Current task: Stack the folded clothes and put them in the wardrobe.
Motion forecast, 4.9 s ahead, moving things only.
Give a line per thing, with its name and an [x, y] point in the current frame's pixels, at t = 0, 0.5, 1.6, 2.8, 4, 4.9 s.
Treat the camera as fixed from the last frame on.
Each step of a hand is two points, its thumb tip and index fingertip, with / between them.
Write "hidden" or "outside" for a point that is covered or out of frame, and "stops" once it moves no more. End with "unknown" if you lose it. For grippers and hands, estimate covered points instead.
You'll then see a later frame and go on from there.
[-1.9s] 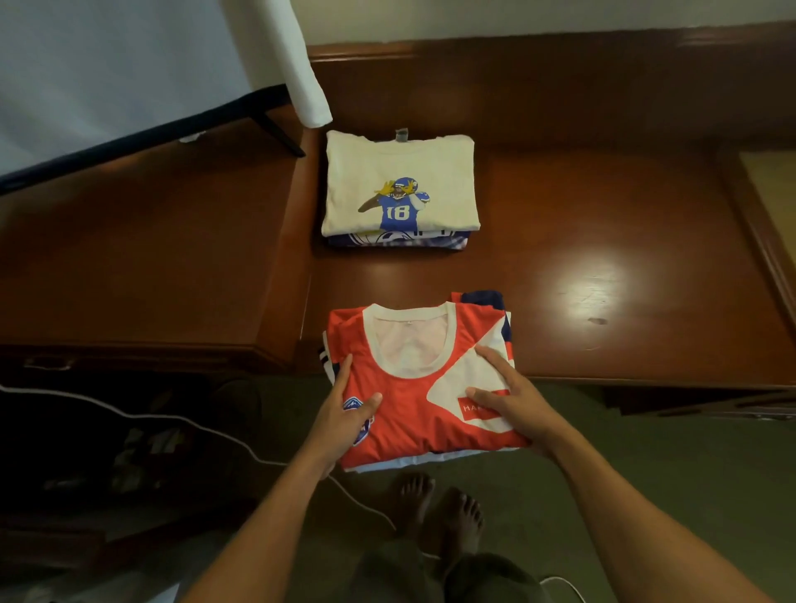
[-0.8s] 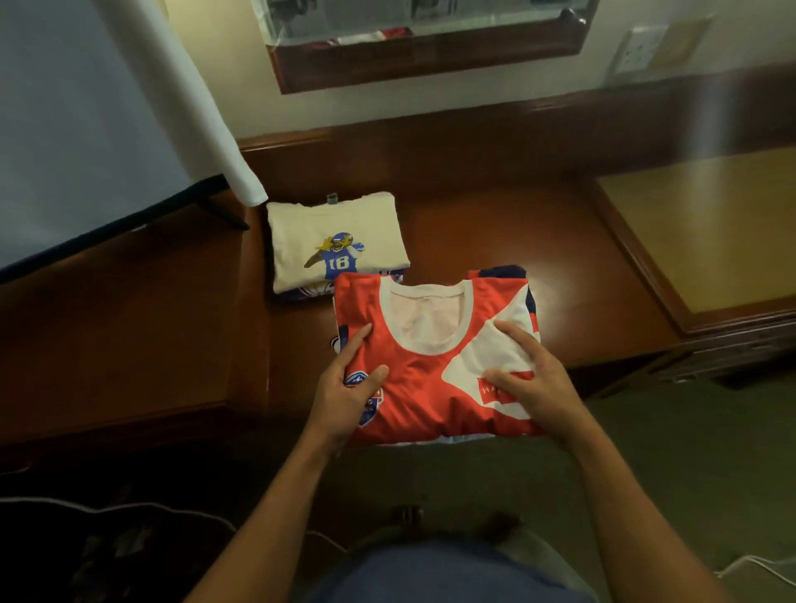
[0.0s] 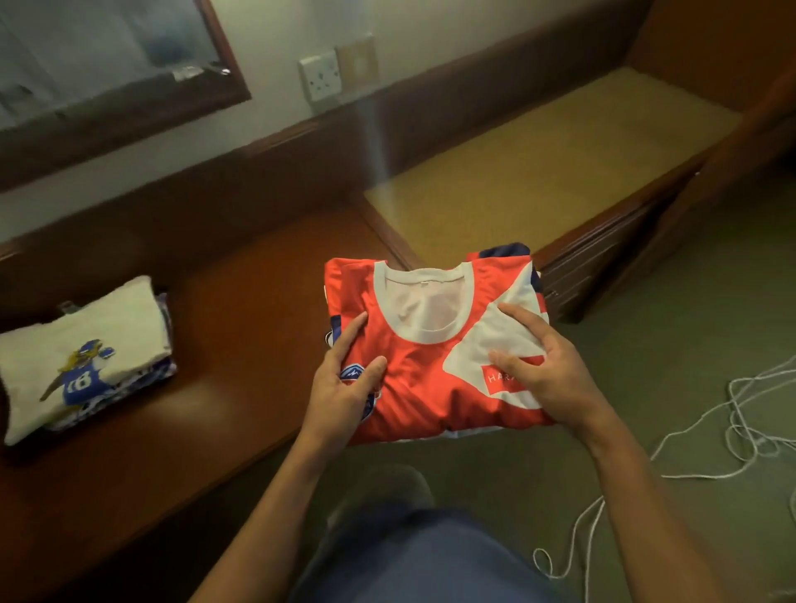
folded clothes stack with red jersey on top: [435, 348] [599, 248] outside outside outside [662, 119]
left hand: [385, 357]/[366, 313] [557, 242]/[556, 205] outside outside outside [655, 120]/[644, 113]
right hand: [494, 346]/[503, 302] [653, 257]/[670, 224] outside outside outside [676, 109]/[669, 99]

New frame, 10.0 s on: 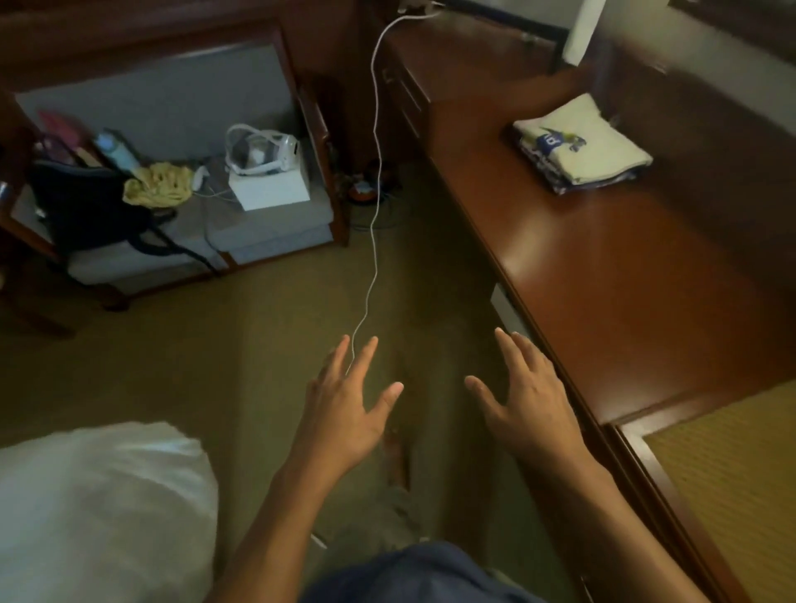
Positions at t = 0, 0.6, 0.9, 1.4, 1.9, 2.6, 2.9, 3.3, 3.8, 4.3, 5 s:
folded clothes stack with cream number 18 T-shirt on top: [581, 145] [581, 145] [581, 145] [581, 145] [581, 145] [572, 147] [559, 150] [553, 150] [548, 126] [549, 87] [547, 177]
left hand: [398, 379]/[372, 331] [451, 182]/[444, 155] [484, 139]/[480, 116] [523, 98]/[533, 83] [540, 92]/[554, 80] [554, 130]/[565, 115] [542, 132]/[558, 116] [534, 136]/[553, 118] [535, 98]/[551, 83] [532, 58]/[554, 38] [538, 134]/[574, 115]
right hand: [470, 374]/[503, 322] [498, 188]/[535, 167] [525, 141]/[558, 129] [553, 109]/[590, 105] [566, 109]/[601, 114] [581, 145]/[610, 156] [572, 145]/[596, 157] [560, 144]/[591, 153] [561, 127]/[589, 124] [557, 88]/[595, 78] [538, 189]/[586, 190]

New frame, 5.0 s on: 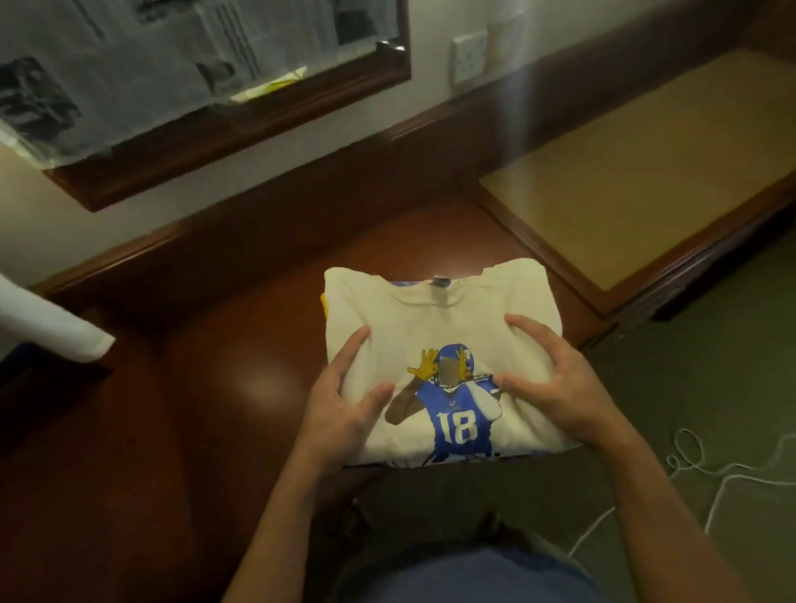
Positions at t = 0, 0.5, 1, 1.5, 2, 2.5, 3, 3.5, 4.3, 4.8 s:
folded clothes stack with cream number 18 T-shirt on top: [444, 366] [732, 350] outside outside outside outside outside outside outside outside
left hand: [388, 379]/[367, 329] [672, 343]/[661, 284] outside outside outside outside outside outside outside outside
right hand: [496, 375]/[509, 317] [791, 384]/outside outside outside outside outside outside outside outside outside

